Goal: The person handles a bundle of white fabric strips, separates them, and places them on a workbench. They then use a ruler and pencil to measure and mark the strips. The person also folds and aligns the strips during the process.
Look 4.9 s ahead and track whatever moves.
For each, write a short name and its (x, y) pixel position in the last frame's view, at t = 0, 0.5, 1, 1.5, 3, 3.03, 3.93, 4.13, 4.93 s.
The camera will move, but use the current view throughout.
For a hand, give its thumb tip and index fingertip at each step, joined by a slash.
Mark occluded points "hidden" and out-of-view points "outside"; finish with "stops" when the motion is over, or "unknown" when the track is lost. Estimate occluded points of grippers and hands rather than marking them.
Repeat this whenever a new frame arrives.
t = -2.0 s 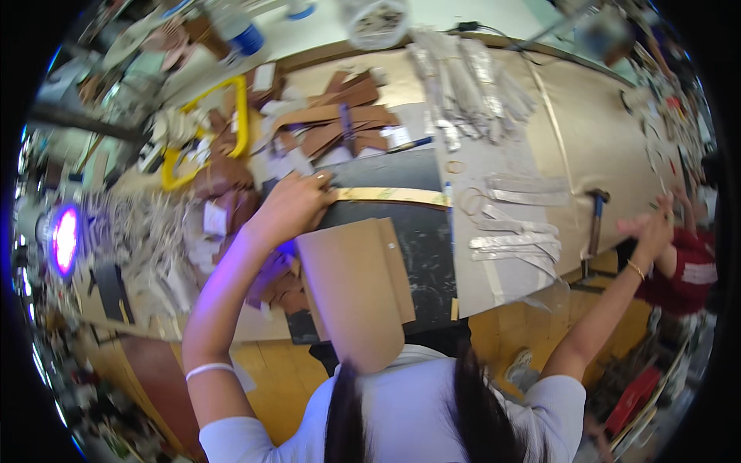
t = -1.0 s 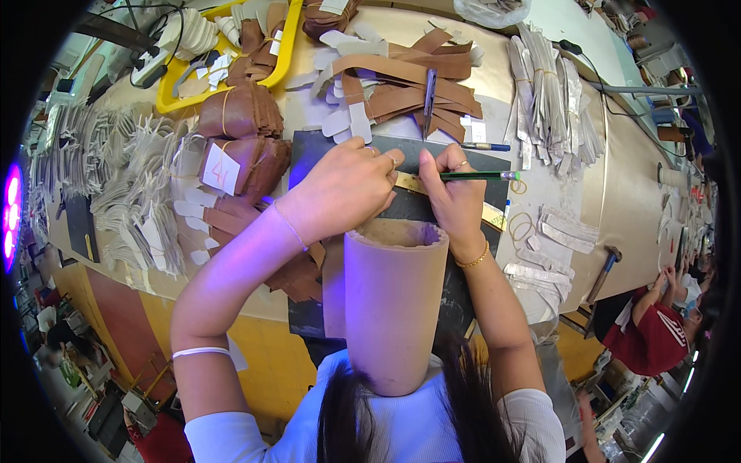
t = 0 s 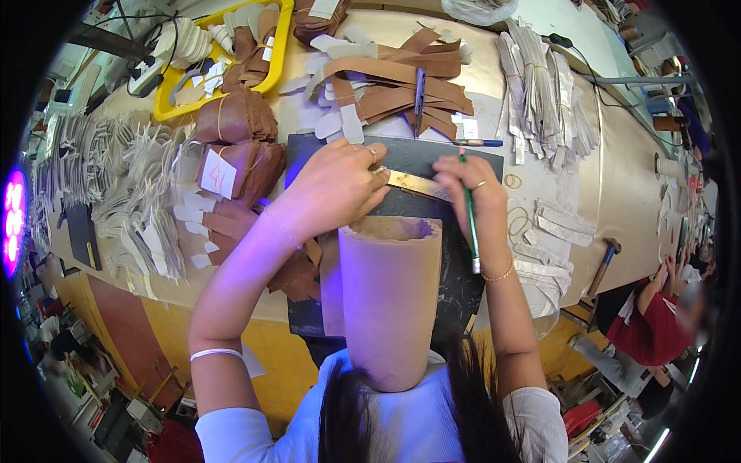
green pencil: (470, 213) (450, 216) (549, 230) (594, 295) (551, 286) stops
yellow template ruler: (431, 189) (429, 187) (518, 181) (591, 258) (545, 263) stops
curled tan sheet: (390, 301) (390, 301) (376, 290) (398, 291) (394, 281) stops
left hand: (383, 191)/(381, 178) (362, 237)/(362, 206) (440, 341)/(439, 311) (441, 335)/(468, 304) (492, 312)/(526, 284) (492, 311)/(525, 285) (490, 297)/(522, 280) (495, 296)/(524, 280) (505, 299)/(527, 279)
right hand: (436, 178)/(444, 158) (424, 200)/(436, 184) (513, 191)/(523, 189) (583, 262)/(598, 258) (536, 267)/(546, 258) stops

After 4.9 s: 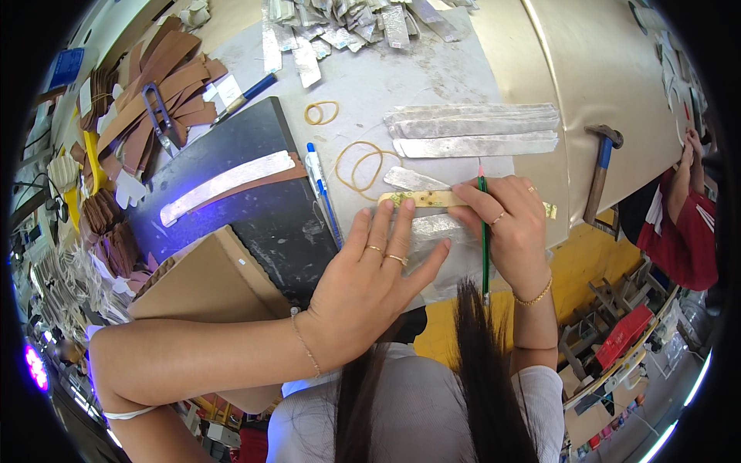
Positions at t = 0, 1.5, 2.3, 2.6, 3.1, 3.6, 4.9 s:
green pencil: (484, 235) (505, 231) (478, 227) (463, 215) (561, 185) (518, 137) (475, 236)
yellow template ruler: (469, 199) (461, 195) (461, 196) (458, 197) (535, 140) (513, 109) (462, 202)
silvery white fabric strip: hidden hidden hidden (458, 203) (537, 145) (525, 117) (517, 107)
left hand: (405, 278)/(440, 239) (395, 272)/(433, 236) (397, 266)/(421, 231) (388, 244)/(405, 216) (380, 248)/(400, 218) (380, 254)/(401, 222) (395, 274)/(416, 240)
right hand: (456, 211)/(462, 190) (445, 203)/(447, 193) (454, 202)/(460, 184) (456, 203)/(453, 190) (534, 145)/(538, 129) (502, 113)/(512, 93) (464, 206)/(449, 187)

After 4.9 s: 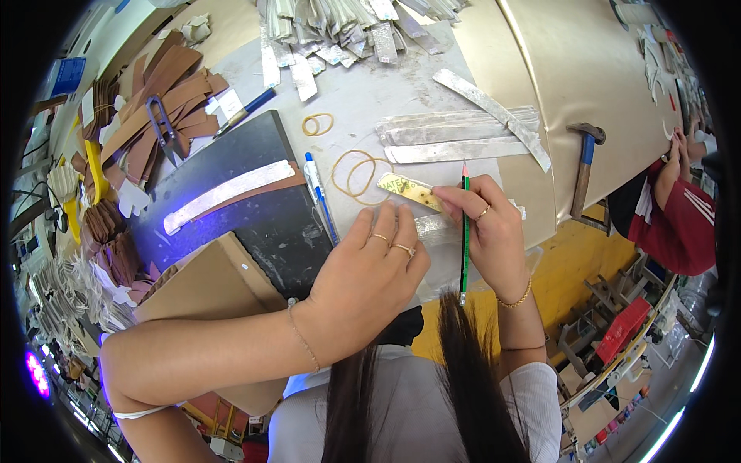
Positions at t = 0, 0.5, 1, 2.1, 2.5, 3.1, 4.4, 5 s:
green pencil: (465, 235) (464, 231) (462, 229) (505, 228) (495, 216) (473, 225) (482, 235) (550, 238)
yellow template ruler: (452, 204) (454, 204) (457, 204) (457, 203) (455, 202) (455, 206) (460, 215) (529, 202)
silvery white fabric strip: (449, 208) hidden hidden hidden hidden (449, 200) (459, 205) (529, 186)
left hand: (391, 274)/(409, 241) (387, 265)/(416, 226) (388, 264)/(420, 224) (388, 245)/(417, 199) (390, 242)/(415, 198) (389, 262)/(410, 216) (408, 279)/(423, 239) (401, 269)/(432, 222)
right hand: (454, 207)/(439, 190) (453, 206)/(437, 189) (449, 202)/(438, 186) (447, 195)/(449, 197) (434, 188)/(441, 189) (449, 210)/(459, 189) (455, 218)/(463, 213) (508, 211)/(525, 203)

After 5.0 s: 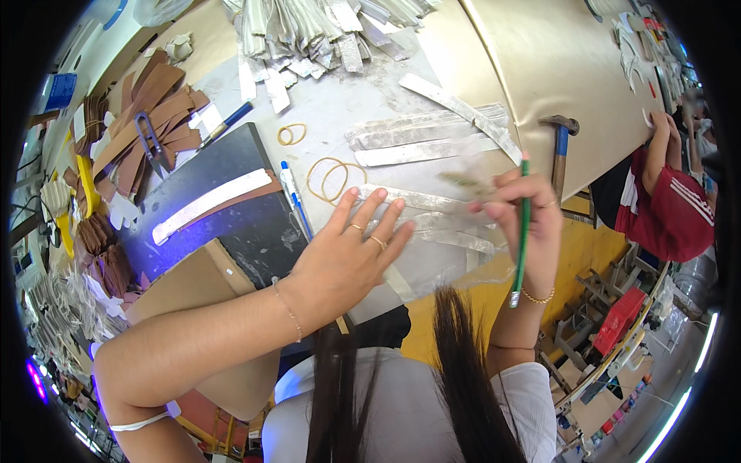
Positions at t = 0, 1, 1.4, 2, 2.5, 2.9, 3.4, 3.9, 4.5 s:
green pencil: (523, 229) (453, 232) (442, 233) (441, 235) (482, 238) (452, 219) (450, 214) (438, 247) (456, 250)
yellow template ruler: (500, 196) (427, 218) (428, 221) (427, 223) (421, 224) (424, 223) (426, 223) (423, 225) (430, 230)
silvery white fabric strip: (498, 179) (467, 106) stops
left hand: (380, 271)/(408, 223) (374, 322)/(389, 280) (388, 306)/(409, 266) (386, 302)/(410, 260) (383, 299)/(405, 258) (379, 296)/(399, 261) (377, 297)/(398, 262) (387, 308)/(402, 266) (383, 305)/(403, 271)
right hand: (480, 205)/(496, 197) (430, 214)/(431, 205) (422, 216)/(420, 210) (423, 219)/(422, 213) (419, 222)/(418, 208) (395, 221)/(405, 219) (399, 220)/(403, 213) (417, 232)/(416, 215) (428, 234)/(432, 224)

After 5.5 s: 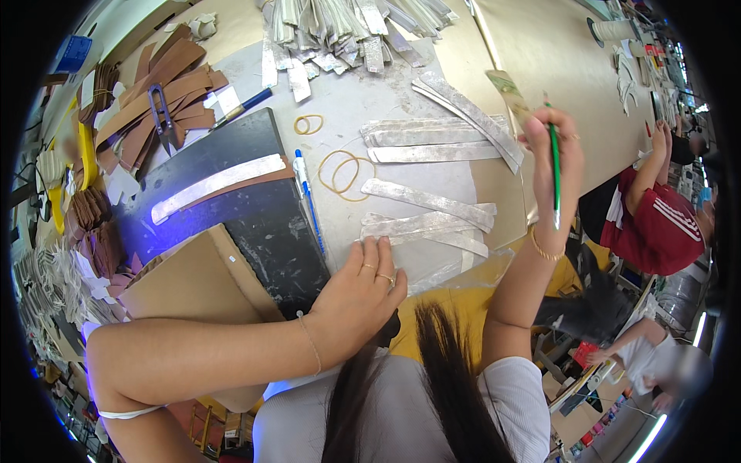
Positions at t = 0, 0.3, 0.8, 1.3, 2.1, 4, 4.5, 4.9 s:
green pencil: (556, 162) (487, 231) (445, 244) (442, 243) (477, 235) (437, 241) stops
yellow template ruler: (524, 118) (465, 206) (441, 221) (440, 221) (434, 219) (431, 232) stops
left hand: (378, 299)/(397, 267) (380, 307)/(395, 273) (390, 312)/(404, 271) (385, 305)/(404, 267) (386, 295)/(413, 264) (376, 307)/(399, 274) (374, 278)/(388, 241) (372, 228)/(384, 219)
right hand: (526, 119)/(527, 120) (449, 216)/(463, 195) (420, 237)/(426, 215) (419, 237)/(422, 216) (427, 215)/(429, 213) (424, 237)/(419, 225) stops

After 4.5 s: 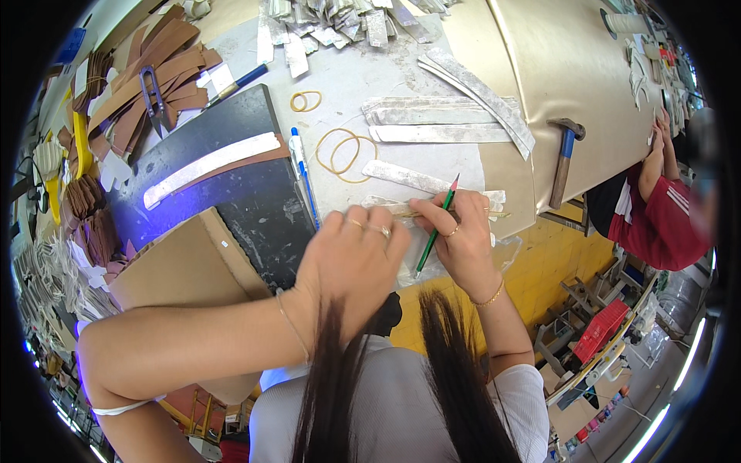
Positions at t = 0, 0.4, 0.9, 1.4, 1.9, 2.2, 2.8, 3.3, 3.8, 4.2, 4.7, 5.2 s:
green pencil: (437, 226) (437, 227) (438, 228) (437, 229) (451, 232) (495, 254) (577, 287) (543, 115) (557, 144) (450, 192) (440, 190) (441, 190)
yellow template ruler: (438, 213) (435, 214) (437, 218) (437, 218) (442, 225) (474, 241) (552, 305) (520, 100) (532, 115) (453, 185) (446, 184) (446, 184)
silvery white fabric strip: (433, 212) (430, 215) (432, 214) (432, 214) (437, 222) (468, 238) (530, 259) (511, 102) (487, 95) stops
left hand: (373, 265)/(389, 226) (373, 211)/(386, 203) (385, 221)/(382, 216) (378, 222)/(378, 219) (373, 216)/(370, 214) (375, 215)/(388, 184) (381, 253)/(408, 191) (380, 246)/(401, 187) (378, 248)/(402, 197) (376, 248)/(411, 210) (384, 238)/(419, 207) (384, 240)/(420, 208)
right hand: (423, 219)/(417, 204) (426, 223)/(417, 210) (429, 224)/(420, 218) (429, 223)/(421, 219) (437, 234)/(435, 229) (465, 248)/(475, 244) (555, 297)/(557, 280) (508, 101)/(512, 97) (524, 122)/(525, 103) (429, 190)/(438, 167) (421, 187)/(429, 167) (420, 189)/(427, 170)

